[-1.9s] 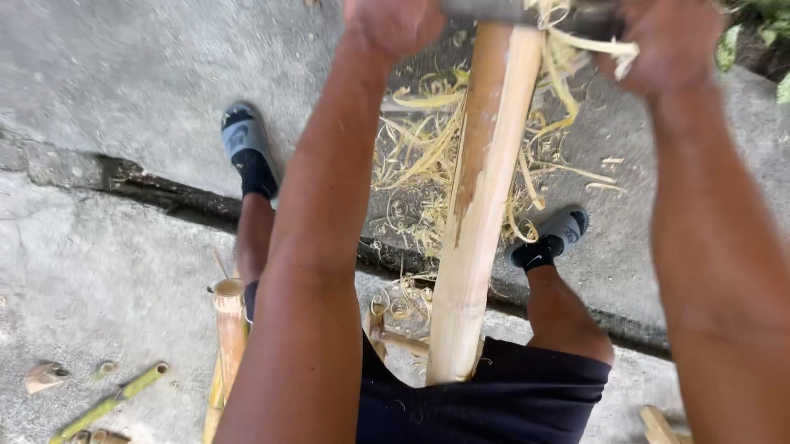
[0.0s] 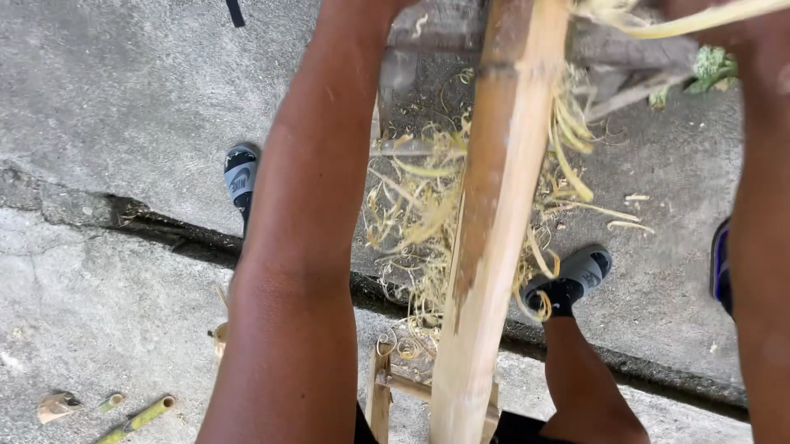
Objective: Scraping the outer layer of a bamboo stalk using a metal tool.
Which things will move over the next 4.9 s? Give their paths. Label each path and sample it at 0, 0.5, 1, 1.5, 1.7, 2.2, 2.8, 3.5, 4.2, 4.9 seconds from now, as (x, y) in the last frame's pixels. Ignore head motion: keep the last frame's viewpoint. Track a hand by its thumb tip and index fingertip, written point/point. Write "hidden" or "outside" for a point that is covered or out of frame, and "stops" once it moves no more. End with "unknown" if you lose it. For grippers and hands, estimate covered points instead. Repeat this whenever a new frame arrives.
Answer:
long metal blade: hidden hidden outside (468, 326) (460, 336) (493, 129) (490, 176) (490, 217) (477, 263) (466, 306)

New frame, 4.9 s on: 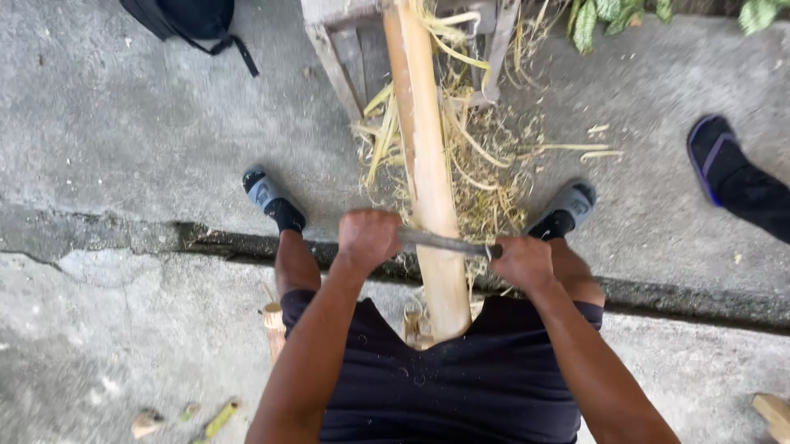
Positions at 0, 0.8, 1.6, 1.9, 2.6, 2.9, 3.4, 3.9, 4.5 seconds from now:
long metal blade: (442, 243) outside outside outside (437, 282) (442, 269) (422, 92) outside (376, 18)
right hand: (495, 249)/(504, 251) (520, 25)/(537, 26) (512, 21)/(522, 14) (505, 33)/(519, 38) (500, 294)/(506, 295) (510, 277)/(519, 280) (500, 86)/(514, 79) outside (451, 70)/(465, 60)

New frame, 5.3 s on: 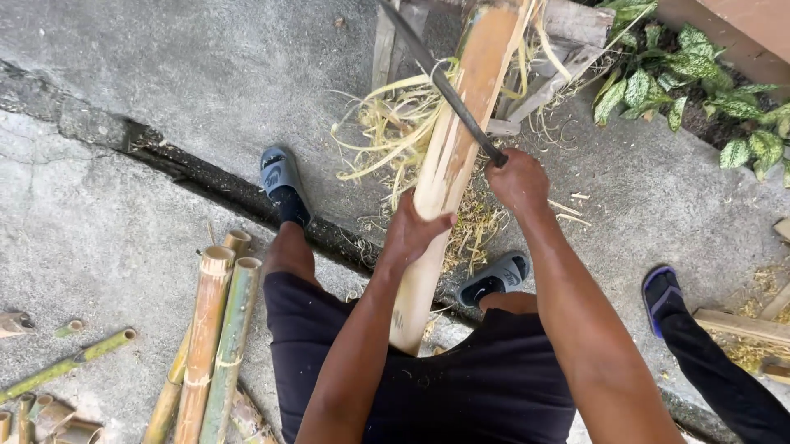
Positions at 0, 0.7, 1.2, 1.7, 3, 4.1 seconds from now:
long metal blade: (444, 86) (425, 234) (437, 245) (439, 222) (438, 226) (470, 165)
long thick tan bamboo stalk: (457, 142) (469, 162) stops
left hand: (459, 223)/(416, 195) (407, 283)/(389, 248) (384, 233)/(384, 211) (394, 199)/(383, 202) (389, 191)/(378, 204) (412, 139)/(397, 151)
right hand: (490, 166)/(496, 175) (482, 287)/(491, 288) (488, 286)/(494, 281) (487, 248)/(496, 250) (495, 236)/(504, 234) (519, 192)/(533, 199)

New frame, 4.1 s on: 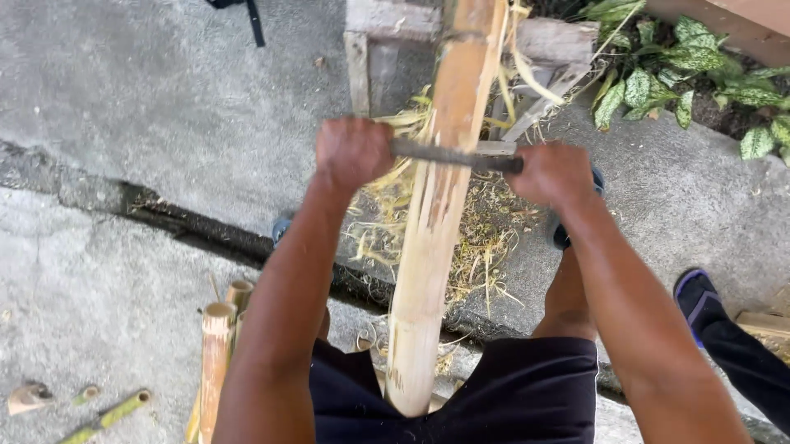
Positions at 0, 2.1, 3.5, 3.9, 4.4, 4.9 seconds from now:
long metal blade: (449, 157) (487, 58) (476, 49) (451, 216) (465, 131) (483, 39)
right hand: (505, 178)/(521, 184) (536, 88)/(552, 75) (536, 85)/(555, 79) (504, 235)/(512, 232) (520, 161)/(527, 154) (540, 76)/(547, 68)

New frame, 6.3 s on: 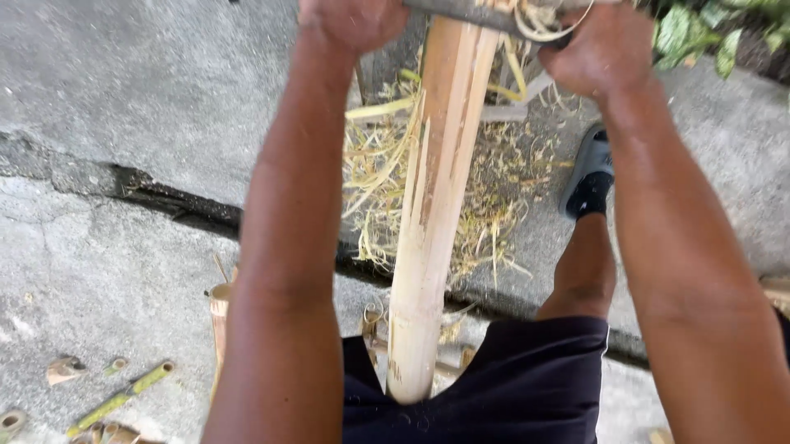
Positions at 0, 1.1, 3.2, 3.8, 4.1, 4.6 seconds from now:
long metal blade: (475, 14) (479, 56) outside (463, 303) (471, 202) outside
left hand: (392, 11)/(384, 14) (406, 51)/(401, 49) (435, 8)/(419, 1) (410, 294)/(400, 296) (410, 182)/(389, 207) outside
right hand: (542, 60)/(563, 49) (542, 90)/(558, 82) (568, 45)/(591, 26) (529, 308)/(539, 307) (539, 223)/(547, 220) (580, 27)/(601, 31)

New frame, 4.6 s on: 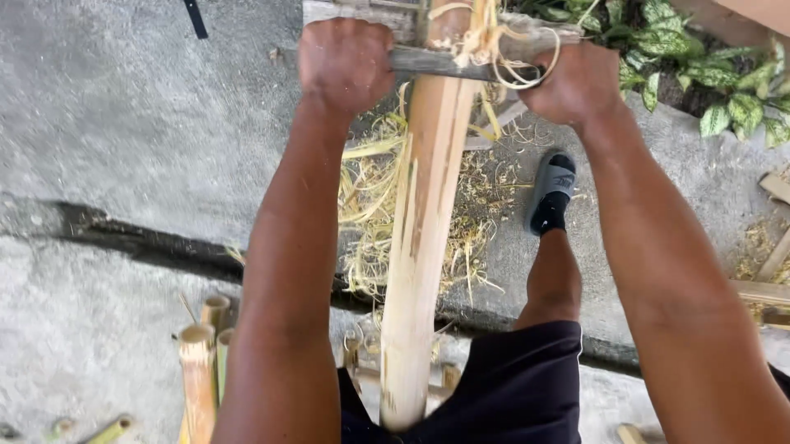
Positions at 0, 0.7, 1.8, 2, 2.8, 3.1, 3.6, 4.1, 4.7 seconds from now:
long metal blade: (451, 65) (419, 324) (435, 140) (417, 270) (433, 74) (418, 221) (431, 202) (429, 93) (415, 330)
left hand: (384, 66)/(380, 62) (355, 309)/(344, 321) (380, 128)/(354, 137) (361, 253)/(344, 269) (374, 53)/(362, 53) (374, 197)/(345, 213) (373, 187)/(350, 202) (364, 84)/(347, 84) (363, 321)/(352, 327)
right hand: (512, 91)/(531, 94) (466, 322)/(483, 323) (487, 172)/(498, 175) (459, 282)/(470, 285) (478, 126)/(489, 133) (469, 232)/(481, 240) (478, 222)/(485, 220) (484, 128)/(499, 131) (463, 322)/(468, 316)

